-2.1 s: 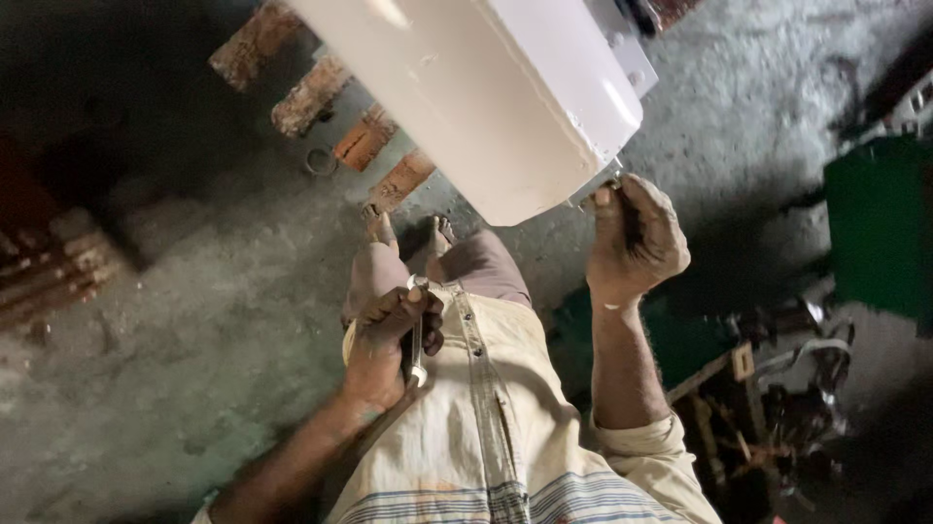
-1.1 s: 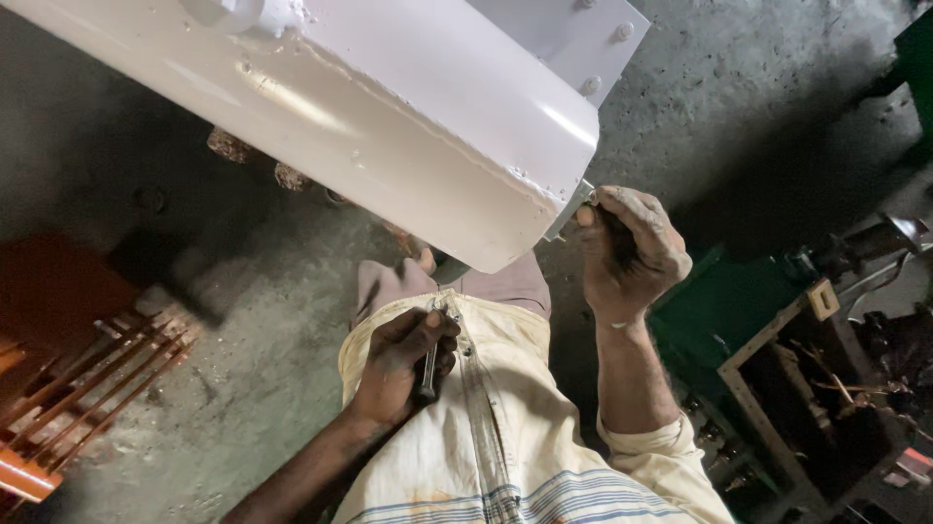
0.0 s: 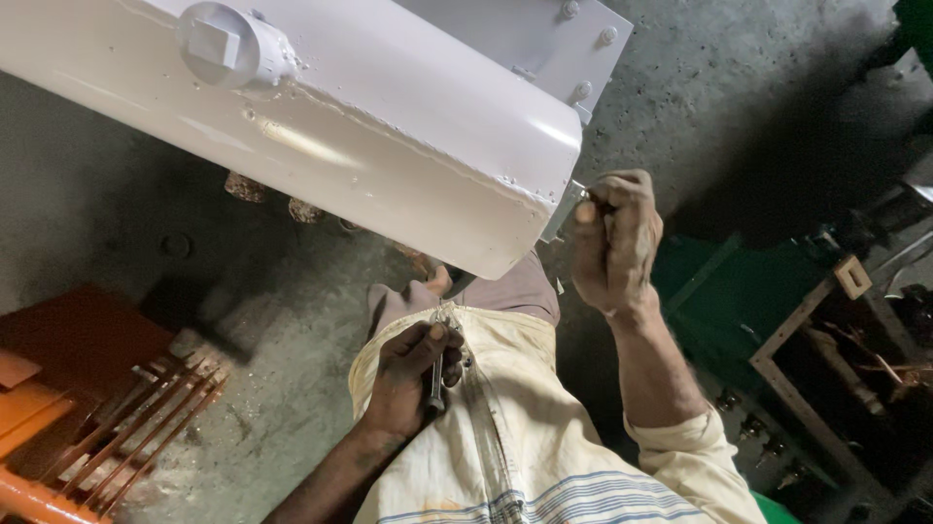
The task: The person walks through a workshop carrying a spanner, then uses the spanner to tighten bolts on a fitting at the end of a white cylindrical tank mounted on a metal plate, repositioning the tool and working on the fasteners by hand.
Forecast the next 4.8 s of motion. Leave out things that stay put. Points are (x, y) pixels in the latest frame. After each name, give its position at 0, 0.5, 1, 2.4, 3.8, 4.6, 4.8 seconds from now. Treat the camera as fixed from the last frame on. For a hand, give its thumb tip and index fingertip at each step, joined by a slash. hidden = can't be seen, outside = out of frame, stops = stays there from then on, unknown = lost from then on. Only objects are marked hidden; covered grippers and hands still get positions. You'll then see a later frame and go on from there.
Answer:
silver spanner: (437, 364) (421, 368) (407, 368) (464, 280) (472, 230) (497, 186) (454, 173)
small metal nut: (588, 194) (552, 189) (512, 186) (436, 174) (455, 179) (473, 183) (444, 177)
left hand: (437, 330)/(456, 344) (421, 336)/(440, 349) (413, 331)/(431, 349) (437, 263)/(471, 258) (470, 231)/(487, 221) (417, 301)/(436, 259) (406, 309)/(421, 274)
right hand: (582, 217)/(591, 205) (544, 194)/(553, 188) (523, 204)/(529, 188) (488, 311)/(493, 304) (477, 268)/(464, 222) (506, 132)/(498, 111) (472, 99)/(463, 67)

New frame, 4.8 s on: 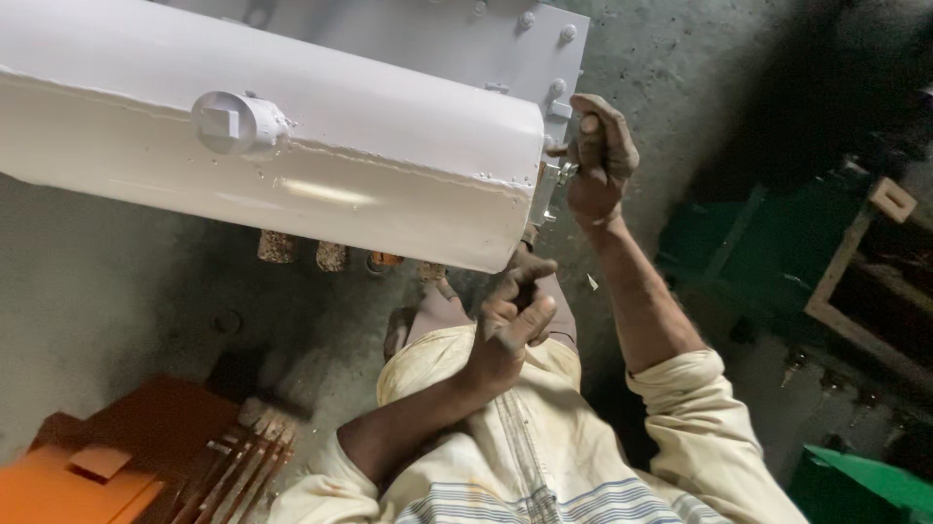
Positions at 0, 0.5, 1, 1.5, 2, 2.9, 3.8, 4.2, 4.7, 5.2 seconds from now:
silver spanner: (579, 163) (560, 224) (619, 184) (576, 161) (580, 223) (570, 245) (560, 245) (555, 240) (548, 244) (529, 242)
small metal nut: (564, 172) (557, 175) (576, 184) (571, 184) (578, 175) (572, 183) (572, 183) (559, 184) (564, 180) (549, 186)
left hand: (549, 302)/(551, 268) (506, 313)/(510, 287) (548, 322)/(555, 305) (543, 333)/(552, 322) (546, 327)/(553, 316) (527, 293)/(542, 276) (518, 308)/(529, 288) (514, 308)/(521, 286) (501, 292)/(522, 277) (482, 304)/(500, 288)
right hand: (588, 94)/(572, 71) (568, 248)/(573, 217) (671, 125)/(662, 72) (574, 86)/(560, 80) (577, 244)/(587, 207) (578, 271)/(586, 241) (563, 265)/(572, 233) (569, 267)/(570, 237) (538, 264)/(560, 233) (523, 281)/(541, 255)

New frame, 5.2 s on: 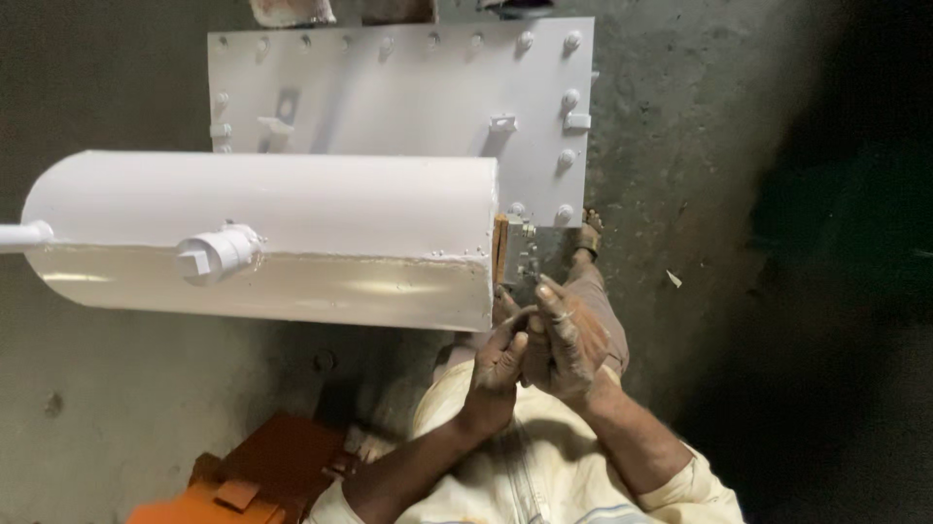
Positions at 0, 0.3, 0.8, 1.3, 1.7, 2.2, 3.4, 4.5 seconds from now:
silver spanner: (539, 277) (536, 275) (538, 268) (542, 266) (548, 253) (540, 268) (554, 254) (543, 232)
small metal nut: (529, 229) (528, 228) (530, 222) (525, 216) (528, 208) (496, 204) (544, 234) (524, 219)
left hand: (518, 336)/(539, 315) (515, 332)/(537, 308) (518, 326)/(538, 301) (518, 314)/(542, 298) (528, 304)/(554, 294) (548, 304)/(575, 299) (568, 387)/(582, 390) (610, 316)/(532, 233)
right hand: (542, 316)/(550, 291) (533, 306)/(545, 279) (535, 298)/(538, 273) (540, 281)/(530, 273) (556, 279)/(539, 264) (537, 327)/(515, 329) (562, 265)/(556, 238) (540, 241)/(535, 217)

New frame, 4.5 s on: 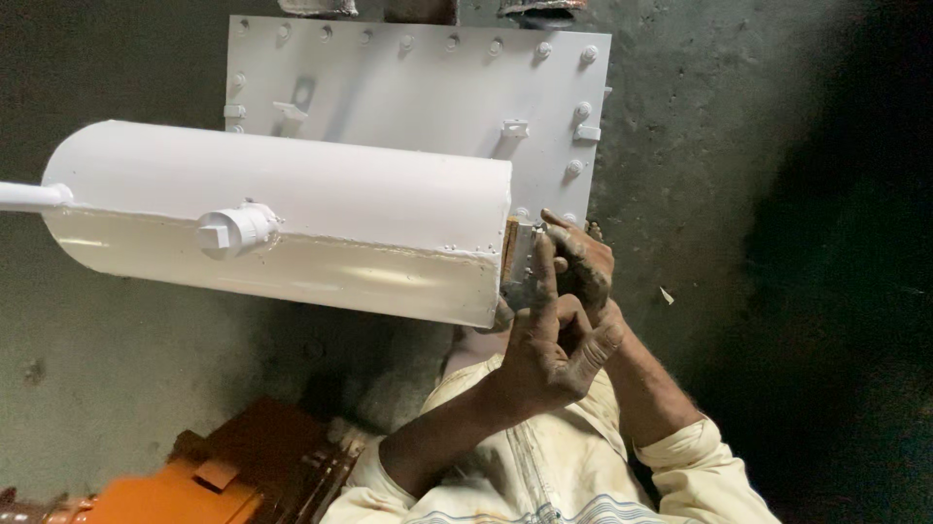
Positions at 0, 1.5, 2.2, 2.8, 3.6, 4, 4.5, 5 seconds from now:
silver spanner: (553, 243) (551, 194) (542, 213) (567, 212) (547, 213) (543, 208) (540, 212) (530, 212)
small metal nut: (538, 230) (552, 243) (533, 249) (549, 249) (530, 248) (525, 245) (524, 250) (516, 251)
left hand: (612, 329)/(543, 244) (606, 371)/(554, 258) (527, 377)/(537, 261) (514, 367)/(553, 260) (495, 366)/(533, 294) (495, 364)/(529, 298) (489, 366)/(523, 307) (484, 366)/(521, 284)
right hand: (549, 251)/(545, 229) (554, 64)/(539, 58) (568, 132)/(537, 157) (609, 137)/(577, 152) (561, 140)/(563, 159) (567, 152)/(566, 159) (551, 148)/(561, 159) (537, 145)/(549, 165)

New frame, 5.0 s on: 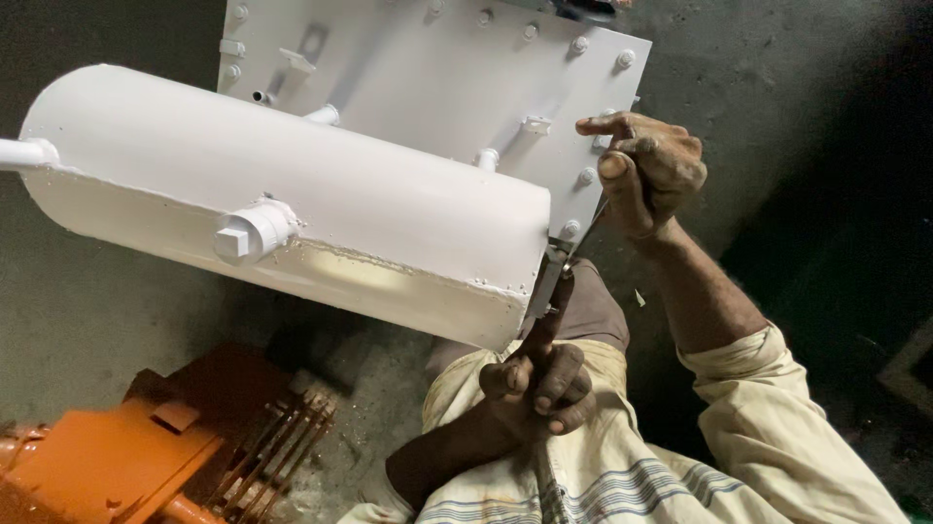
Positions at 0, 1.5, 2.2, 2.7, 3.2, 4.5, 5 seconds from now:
silver spanner: (589, 229) (566, 240) (551, 251) (520, 246) (531, 245) (489, 233) (509, 227)
small metal nut: (567, 266) (548, 268) (531, 274) hidden hidden hidden (500, 248)
left hand: (514, 378)/(563, 299) (496, 364)/(543, 295) (483, 360)/(522, 300) unknown
right hand: (617, 164)/(614, 180) (570, 159)/(577, 186) (554, 167)/(564, 198) (523, 170)/(532, 192) (541, 218)/(533, 208) (501, 218)/(492, 217) (512, 226)/(504, 217)

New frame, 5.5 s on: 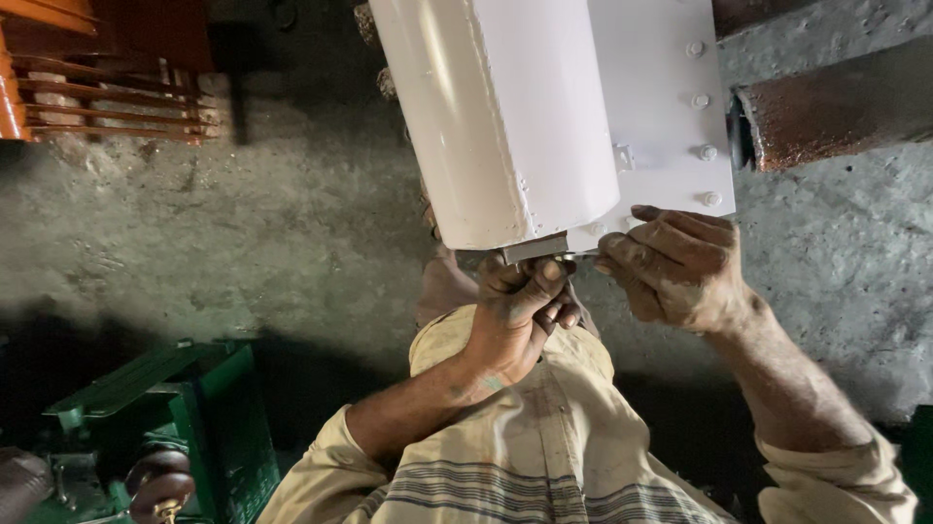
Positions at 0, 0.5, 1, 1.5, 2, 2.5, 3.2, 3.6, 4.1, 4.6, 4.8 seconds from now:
silver spanner: (595, 256) (590, 258) (592, 263) (599, 256) (583, 248) (583, 257) (581, 266) (575, 268) (552, 280) (535, 312) (535, 308)
small metal nut: (567, 259) (561, 262) (572, 264) (570, 255) (555, 255) (556, 260) (556, 270) (567, 268) (575, 273) (582, 289) (578, 290)
left hand: (553, 269)/(551, 282) (550, 269)/(555, 284) (556, 273)/(548, 290) (539, 265)/(537, 277) (534, 263)/(533, 272) (531, 269)/(528, 275) (532, 275)/(530, 282) (539, 326)/(527, 353) (439, 375)/(431, 380) (411, 357)/(398, 357) (408, 356)/(392, 352)
right hand: (597, 255)/(609, 249) (615, 257)/(612, 256) (586, 254)/(601, 248) (598, 252)/(607, 245) (584, 254)/(597, 236) (575, 254)/(593, 242) (569, 265)/(594, 255) (582, 268)/(582, 260) (562, 294)/(546, 280) (507, 325)/(543, 307) (507, 339)/(532, 311)

